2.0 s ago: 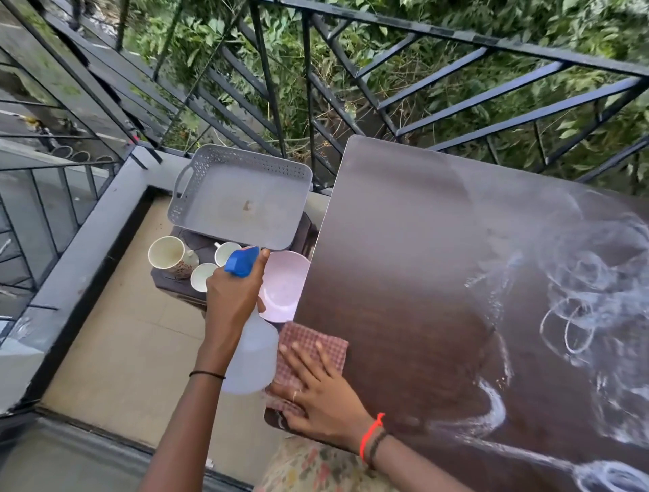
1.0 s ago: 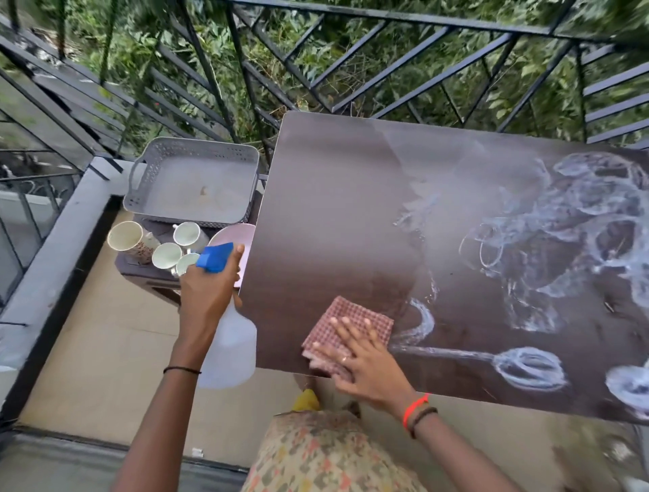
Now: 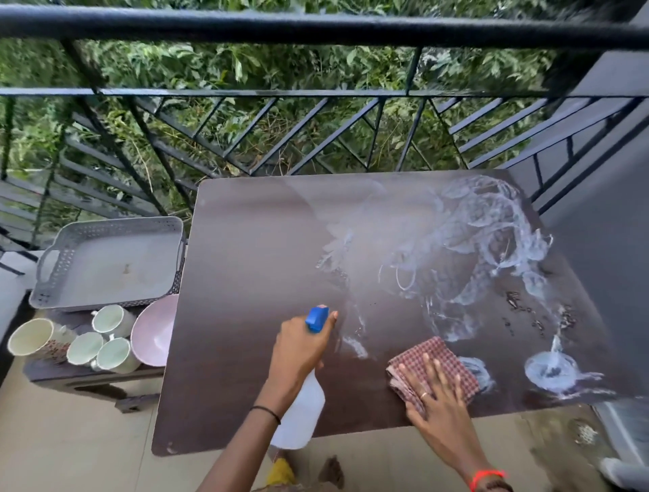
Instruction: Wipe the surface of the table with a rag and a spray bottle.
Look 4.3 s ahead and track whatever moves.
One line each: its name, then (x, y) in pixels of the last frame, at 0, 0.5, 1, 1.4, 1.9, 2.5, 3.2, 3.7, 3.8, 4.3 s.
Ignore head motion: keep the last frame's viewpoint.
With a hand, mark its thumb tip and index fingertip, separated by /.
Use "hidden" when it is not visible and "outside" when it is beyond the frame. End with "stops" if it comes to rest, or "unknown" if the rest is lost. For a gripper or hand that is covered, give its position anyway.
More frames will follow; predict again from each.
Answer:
white spray bottle with blue nozzle: (305, 389) (350, 378) (325, 375) (298, 351) (285, 319) (278, 296) (304, 278) (316, 261) (310, 265) (292, 271)
red checkered rag: (432, 376) (435, 376) (442, 360) (367, 319) (435, 313) (352, 318) (408, 276) (408, 272) (408, 273) (357, 233)
left hand: (333, 309)/(324, 329) (380, 308)/(365, 334) (352, 299)/(339, 315) (322, 277)/(312, 304) (307, 251)/(296, 278) (301, 231)/(292, 253) (331, 218)/(319, 241) (341, 205)/(325, 232) (333, 206)/(321, 232) (299, 205)/(296, 227)
right hand: (408, 412)/(404, 366) (408, 408)/(404, 365) (415, 381)/(411, 344) (344, 346)/(337, 313) (412, 334)/(408, 300) (344, 357)/(328, 320) (389, 302)/(385, 268) (383, 296)/(384, 264) (383, 297)/(383, 265) (333, 259)/(327, 234)

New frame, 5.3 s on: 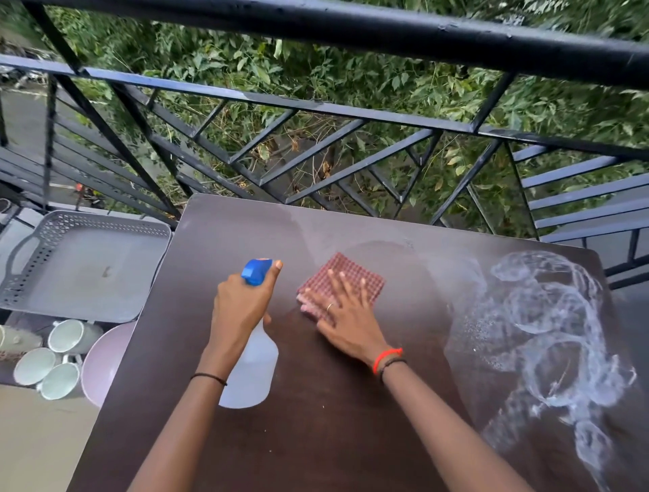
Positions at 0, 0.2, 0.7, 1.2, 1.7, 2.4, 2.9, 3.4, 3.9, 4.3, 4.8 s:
white spray bottle with blue nozzle: (253, 345) (260, 335) (240, 337) (238, 336) (209, 344) (208, 359) (191, 403) (184, 462) outside outside outside
red checkered rag: (341, 288) (358, 325) (357, 235) (354, 251) (284, 240) (298, 284) (356, 409) (283, 466) (348, 469) outside outside
left hand: (276, 258)/(265, 291) (280, 254)/(270, 286) (259, 252)/(254, 273) (256, 250)/(255, 269) (230, 254)/(229, 274) (223, 269)/(217, 298) (202, 304)/(199, 335) (202, 355)/(197, 388) (228, 440)/(220, 468) (291, 463)/outside outside
right hand: (322, 325)/(309, 294) (356, 359)/(338, 323) (331, 257)/(331, 230) (332, 271)/(327, 243) (268, 270)/(256, 246) (276, 327)/(262, 297) (348, 466)/(319, 418) outside/(245, 490) outside/(304, 467) outside outside

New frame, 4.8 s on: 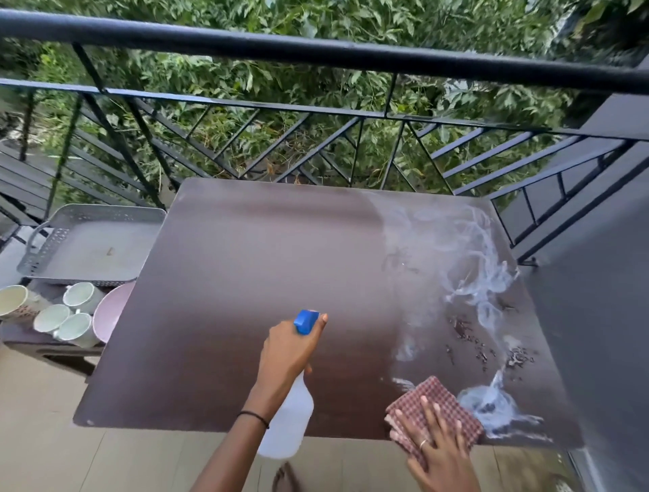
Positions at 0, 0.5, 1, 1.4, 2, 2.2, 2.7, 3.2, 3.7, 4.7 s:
white spray bottle with blue nozzle: (294, 395) (367, 432) (389, 428) (382, 432) (381, 403) (377, 386) (371, 329) (364, 305) (367, 306) (398, 256)
red checkered rag: (433, 420) (476, 429) (478, 429) (488, 388) (445, 408) (497, 373) (406, 349) (464, 299) (431, 342) (486, 317)
left hand: (325, 312)/(313, 335) (405, 352)/(377, 376) (427, 350)/(408, 357) (408, 345)/(398, 348) (410, 320)/(387, 339) (407, 307)/(384, 325) (401, 262)/(377, 287) (391, 242)/(369, 266) (390, 244)/(373, 267) (413, 199)/(398, 230)
right hand: (409, 471)/(401, 406) (448, 463)/(445, 412) (448, 460)/(444, 413) (459, 404)/(449, 365) (433, 449)/(418, 404) (471, 393)/(462, 356) (390, 389)/(372, 352) (436, 315)/(428, 287) (419, 383)/(403, 340) (468, 346)/(457, 307)

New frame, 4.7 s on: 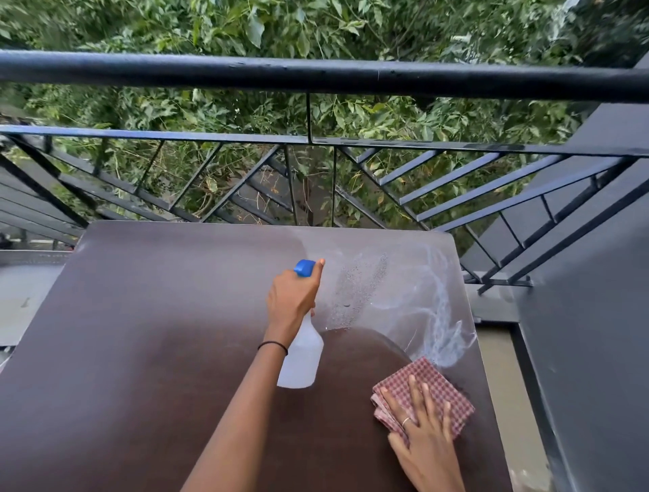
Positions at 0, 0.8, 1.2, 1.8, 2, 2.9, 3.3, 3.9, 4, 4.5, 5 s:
white spray bottle with blue nozzle: (302, 334) (266, 348) (263, 313) (253, 299) (263, 293) (233, 287) (225, 291) (231, 318) (235, 323) (244, 384) outside
red checkered rag: (422, 402) (331, 289) (375, 321) (304, 282) (325, 322) (334, 238) (278, 273) (313, 245) (289, 277) (382, 418) outside
left hand: (321, 259)/(309, 294) (281, 268)/(280, 297) (282, 242)/(282, 266) (276, 233)/(277, 257) (282, 227)/(282, 253) (249, 217)/(255, 243) (239, 220)/(245, 245) (249, 245)/(254, 268) (251, 248)/(251, 278) (263, 298)/(271, 323) (295, 398)/(298, 423)
right hand: (397, 442)/(389, 386) (307, 316)/(300, 289) (359, 355)/(344, 321) (284, 309)/(275, 283) (314, 357)/(296, 322) (305, 250)/(307, 231) (268, 305)/(253, 282) (290, 270)/(287, 250) (264, 303)/(261, 282) (368, 465)/(345, 411) outside

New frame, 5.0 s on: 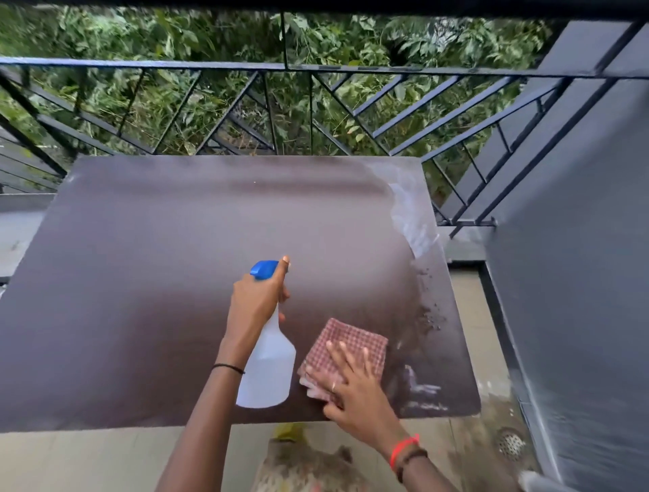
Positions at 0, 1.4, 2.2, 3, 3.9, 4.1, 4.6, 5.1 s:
white spray bottle with blue nozzle: (268, 344) (354, 344) (377, 265) (343, 254) (332, 231) (346, 218) (376, 196) (353, 190)
red checkered rag: (344, 360) (428, 301) (407, 314) (420, 226) (398, 207) (380, 232) (391, 253) (413, 174)
left hand: (285, 256)/(288, 283) (392, 266)/(376, 296) (412, 197)/(392, 228) (372, 188)/(365, 219) (358, 166)/(352, 194) (371, 154)/(363, 184) (401, 139)/(390, 167) (376, 131)/(369, 161)
right hand: (329, 412)/(305, 369) (404, 321)/(394, 291) (390, 345)/(374, 313) (397, 242)/(391, 219) (378, 226)/(367, 209) (367, 257)/(353, 240) (382, 282)/(363, 255) (395, 184)/(389, 169)

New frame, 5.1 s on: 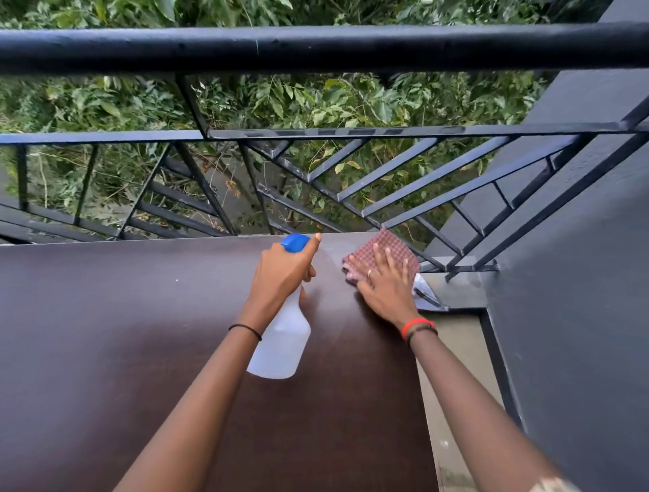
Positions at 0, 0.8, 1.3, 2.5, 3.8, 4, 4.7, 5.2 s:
white spray bottle with blue nozzle: (286, 318) (237, 343) (229, 356) outside outside outside outside outside
red checkered rag: (380, 262) (379, 255) (283, 287) (288, 484) (361, 482) outside (338, 384) (359, 462)
left hand: (316, 234)/(312, 268) (254, 251)/(257, 281) (237, 259)/(243, 292) (96, 382)/(119, 395) outside outside (29, 470)/(67, 469) outside/(27, 435)
right hand: (357, 277)/(350, 254) (359, 265)/(353, 243) (265, 319)/(249, 297) outside outside/(313, 461) outside (305, 406)/(304, 370) outside/(322, 454)

